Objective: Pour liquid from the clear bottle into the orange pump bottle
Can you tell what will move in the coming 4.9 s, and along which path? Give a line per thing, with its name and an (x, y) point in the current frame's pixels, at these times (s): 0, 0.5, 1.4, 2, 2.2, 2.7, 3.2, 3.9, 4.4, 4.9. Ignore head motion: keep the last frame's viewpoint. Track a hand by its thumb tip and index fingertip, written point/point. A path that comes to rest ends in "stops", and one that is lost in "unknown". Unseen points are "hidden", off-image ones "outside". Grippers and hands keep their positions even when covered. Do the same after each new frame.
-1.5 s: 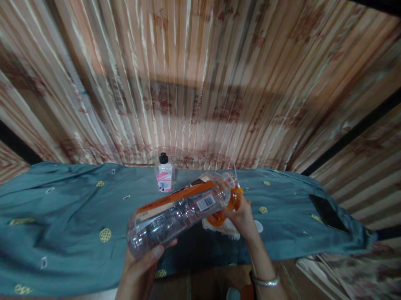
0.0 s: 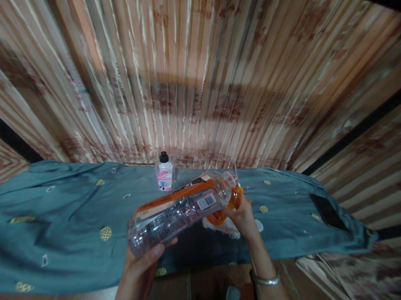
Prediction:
left hand: (166, 237)/(146, 205) (165, 237)/(145, 205) (165, 239)/(146, 206) (164, 238)/(137, 204) (165, 237)/(144, 206) (167, 238)/(150, 205) stops
right hand: (216, 203)/(225, 191) (216, 203)/(225, 190) (216, 203)/(225, 190) (217, 203)/(225, 190) (216, 202)/(225, 190) (219, 204)/(227, 190) (220, 204)/(228, 189) (235, 195)/(229, 183) (234, 196)/(230, 183) (218, 205)/(226, 189)

